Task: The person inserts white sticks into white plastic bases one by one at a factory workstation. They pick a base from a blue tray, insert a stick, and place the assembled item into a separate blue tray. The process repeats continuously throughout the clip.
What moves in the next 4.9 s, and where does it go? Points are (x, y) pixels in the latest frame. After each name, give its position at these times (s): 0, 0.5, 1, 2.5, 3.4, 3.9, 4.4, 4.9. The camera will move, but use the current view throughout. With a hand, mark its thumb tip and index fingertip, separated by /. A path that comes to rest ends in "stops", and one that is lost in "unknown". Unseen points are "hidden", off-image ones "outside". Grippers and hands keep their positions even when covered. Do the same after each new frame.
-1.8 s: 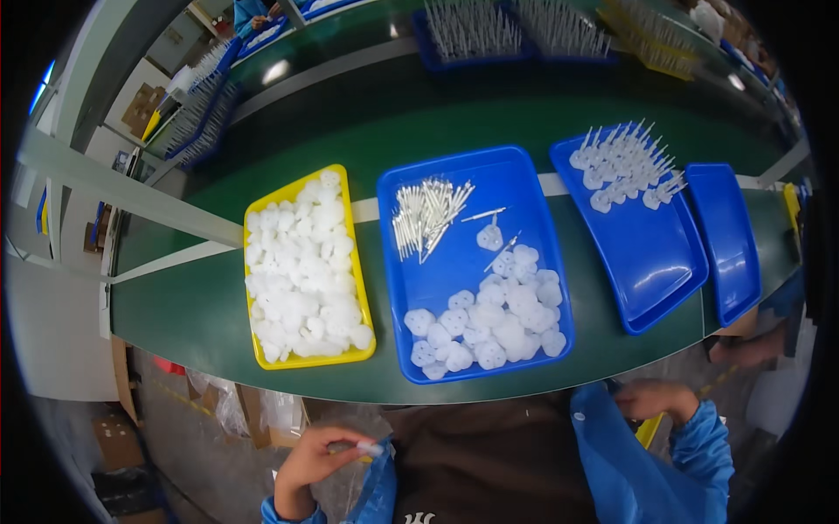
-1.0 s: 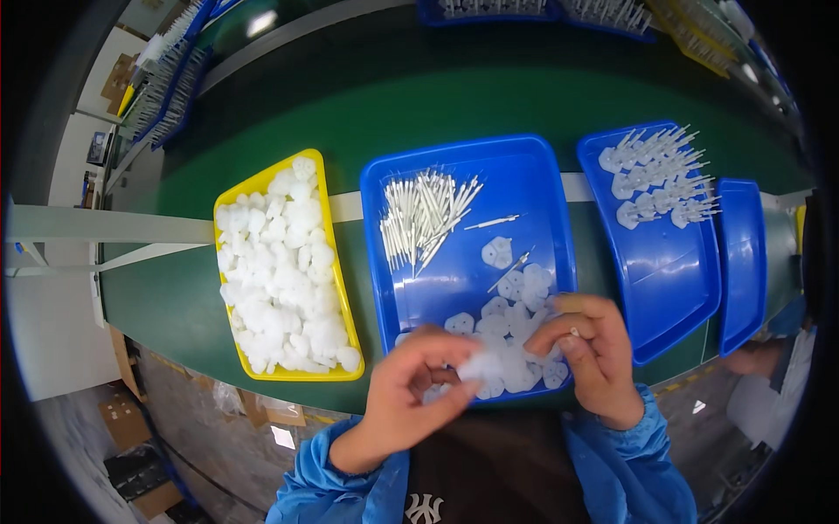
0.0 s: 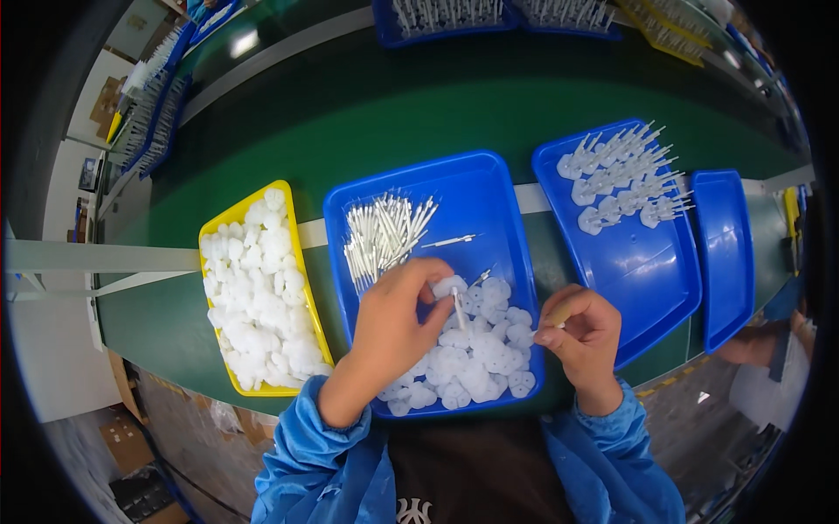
white plastic base with sticks: (450, 290) (383, 348) (382, 296) stops
white stick with metal tip: (481, 278) (481, 278) (481, 278) (436, 328) (450, 348) (455, 369) (446, 389) (440, 388)
left hand: (442, 302)/(445, 272) (406, 359)/(391, 330) (364, 307)/(362, 256) (423, 323)/(421, 294) (433, 359)/(438, 335) (427, 379)/(428, 362) (426, 395)/(423, 380) (419, 397)/(417, 386)
right hand: (529, 340)/(547, 322) (512, 322)/(520, 309) (519, 283)/(515, 277) (504, 337)/(503, 324) (469, 355)/(466, 341) (444, 383)/(449, 364) (440, 398)/(443, 386) (449, 397)/(449, 384)

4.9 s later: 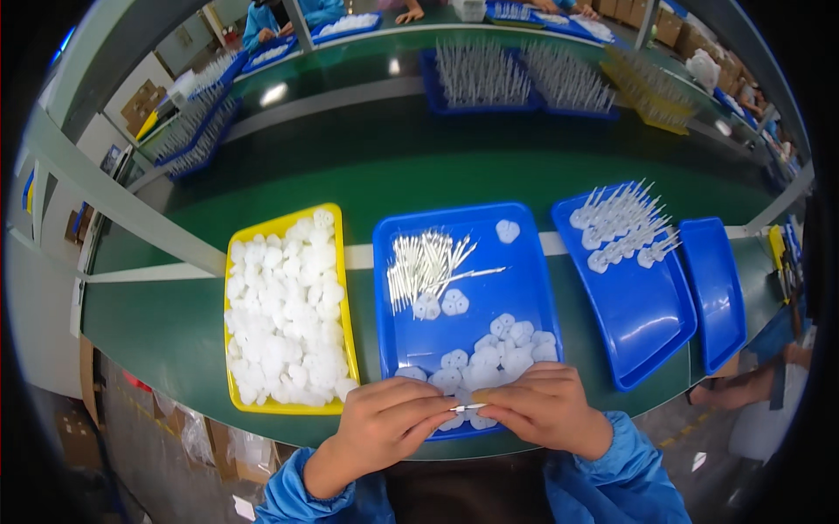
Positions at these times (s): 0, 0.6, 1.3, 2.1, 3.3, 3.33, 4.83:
white plastic base with sticks: (426, 307) (430, 318) (454, 305) (458, 310) (461, 319) (461, 319) (458, 324)
white stick with metal tip: (469, 407) (536, 356) (497, 329) (490, 340) (499, 343) (498, 343) hidden
left hand: (448, 416)/(449, 402) (424, 334)/(424, 298) (449, 340)/(464, 286) (443, 341)/(462, 308) (464, 360)/(458, 309) (463, 362)/(458, 310) (470, 360)/(470, 303)
right hand: (480, 415)/(482, 399) (528, 361)/(530, 348) (481, 334)/(484, 321) (481, 340)/(483, 334) (478, 346)/(486, 333) (480, 346)/(486, 331) (503, 354)/(478, 345)

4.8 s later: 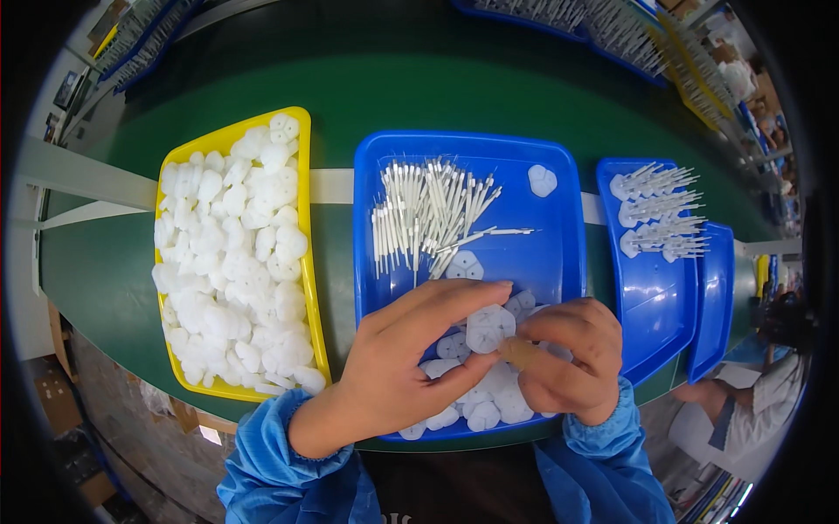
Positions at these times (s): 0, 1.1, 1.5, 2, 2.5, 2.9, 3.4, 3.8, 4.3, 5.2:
white plastic base with sticks: (489, 329) (498, 337) (513, 350) (485, 267) (510, 260) (500, 259) (656, 263) (663, 254) stops
white plastic base with holes: (464, 267) (464, 267) (464, 267) (464, 267) (464, 267) (464, 267) (464, 267) (464, 267) (411, 289) (464, 279)
white plastic base with holes: (541, 181) (541, 181) (541, 181) (541, 181) (541, 181) (541, 181) (541, 181) (541, 181) (534, 245) (534, 265)
left hand: (483, 358)/(501, 287) (488, 359)/(513, 301) (484, 359)/(529, 322) (434, 308)/(474, 230) (480, 259)/(510, 229) (482, 253)/(496, 233) (409, 323)/(431, 299) (445, 288)/(472, 257) (402, 313)/(434, 262) (463, 295)/(474, 245)
right hand: (523, 351)/(501, 345) (536, 335)/(526, 314) (513, 343)/(516, 329) (506, 287)/(511, 271) (529, 270)/(535, 254) (514, 262)/(519, 254) (657, 286)/(660, 284) (604, 285)/(609, 276) (527, 262)/(533, 235) (502, 301)/(512, 284)

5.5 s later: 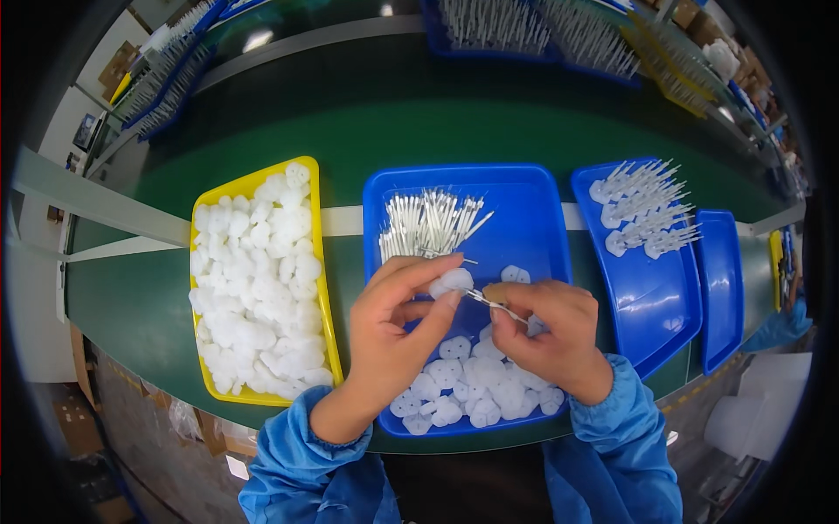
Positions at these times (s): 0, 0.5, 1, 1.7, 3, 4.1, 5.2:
white plastic base with holes: (451, 283) (460, 284) (465, 305) (470, 305) (391, 288) (436, 293) (458, 306)
white stick with metal tip: (497, 305) (494, 302) (503, 312) (505, 314) (375, 331) (460, 333) hidden
white stick with metal tip: hidden hidden hidden hidden hidden (489, 322) (471, 309)
left hand: (455, 298)/(457, 255) (454, 298)/(468, 262) (455, 317)/(473, 276) (482, 330)/(467, 273) (379, 280)/(394, 252) (439, 308)/(442, 267) (443, 327)/(457, 287)
right hand: (491, 311)/(492, 292) (486, 313)/(490, 288) (482, 313)/(489, 302) (484, 319)/(489, 302) (462, 313)/(449, 306) (479, 328)/(479, 308) (469, 321)/(475, 305)

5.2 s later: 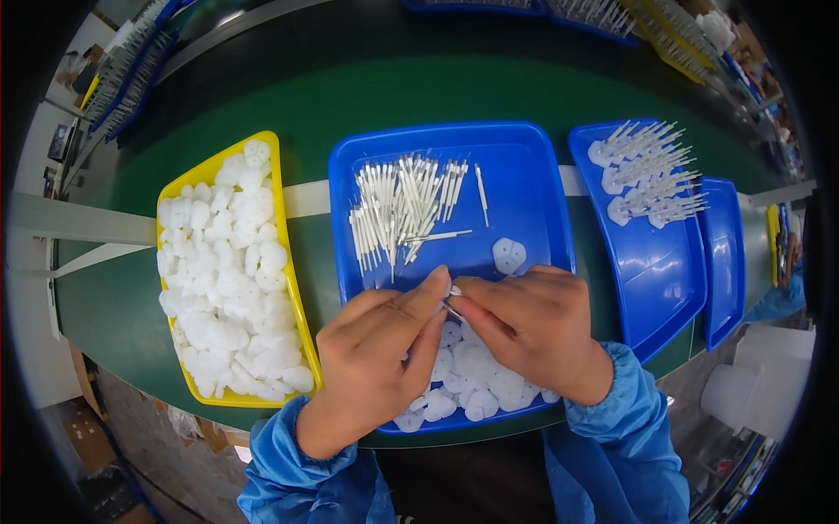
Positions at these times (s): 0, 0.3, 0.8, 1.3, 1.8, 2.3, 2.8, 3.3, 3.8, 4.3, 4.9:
white plastic base with holes: (444, 291) (442, 291) (443, 311) (430, 296) (413, 275) (409, 276) (435, 283) (449, 281) (448, 285) (438, 303) (464, 315)
white stick with metal tip: hidden hidden hidden hidden (434, 317) (432, 328) (457, 331) (461, 329) (481, 330) hidden hidden
white stick with metal tip: (460, 293) (493, 300) (480, 311) (466, 324) (460, 309) (455, 318) (466, 324) hidden hidden hidden hidden
white stick with metal tip: hidden hidden hidden hidden (483, 262) (486, 297) (479, 297) (466, 290) (482, 294) hidden hidden
left hand: (429, 314)/(442, 270) (461, 321)/(445, 260) (460, 334)/(456, 272) (443, 321)/(454, 282) (416, 302)/(432, 239) (414, 304)/(416, 242) (426, 311)/(442, 262) (421, 311)/(449, 266) (461, 325)/(446, 258) (459, 333)/(452, 264) (445, 332)/(470, 275)
right hand: (458, 307)/(464, 289) (465, 304)/(471, 285) (494, 316)/(470, 295) (513, 311)/(498, 292) (490, 275)/(488, 256) (483, 304)/(477, 283) (467, 309)/(477, 294) (471, 302)/(478, 289) (474, 303)/(481, 288) (504, 304)/(474, 284) (480, 317)/(484, 289)

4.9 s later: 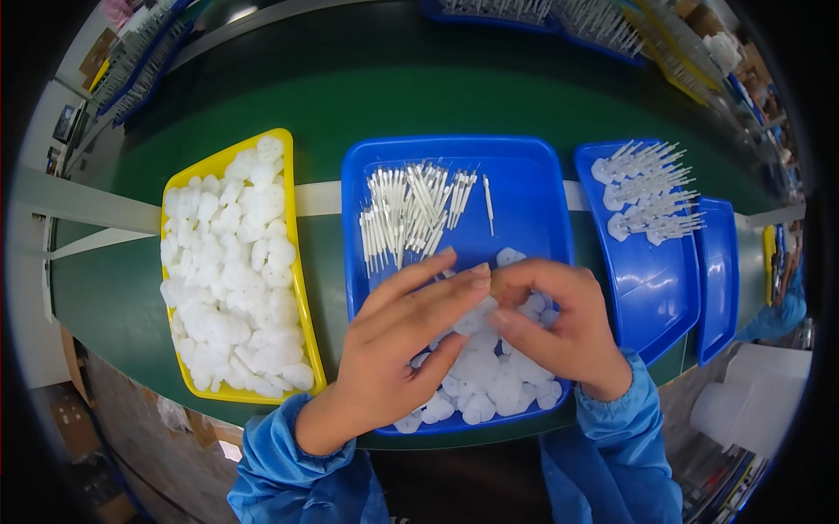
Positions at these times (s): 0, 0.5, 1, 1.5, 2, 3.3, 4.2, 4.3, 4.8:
white plastic base with holes: (477, 316) (454, 287) (470, 302) (548, 288) (655, 253) (646, 248) stops
white plastic base with holes: hidden hidden hidden hidden hidden (446, 277) (443, 274) (445, 276) (447, 294)
left hand: (449, 335)/(478, 280) (421, 311)/(443, 248) (448, 294)/(450, 283) (408, 321)/(423, 288) (417, 347)/(432, 318) (445, 305)/(442, 243) (439, 301)/(453, 258) (435, 299)/(451, 256) (438, 311)/(455, 269)
right hand: (485, 322)/(490, 294) (482, 297)/(480, 286) (482, 297)/(480, 286) (539, 291)/(541, 282) (636, 282)/(647, 268) (494, 304)/(493, 282) (480, 306)/(481, 282) (479, 303)/(483, 283) (467, 307)/(474, 294)

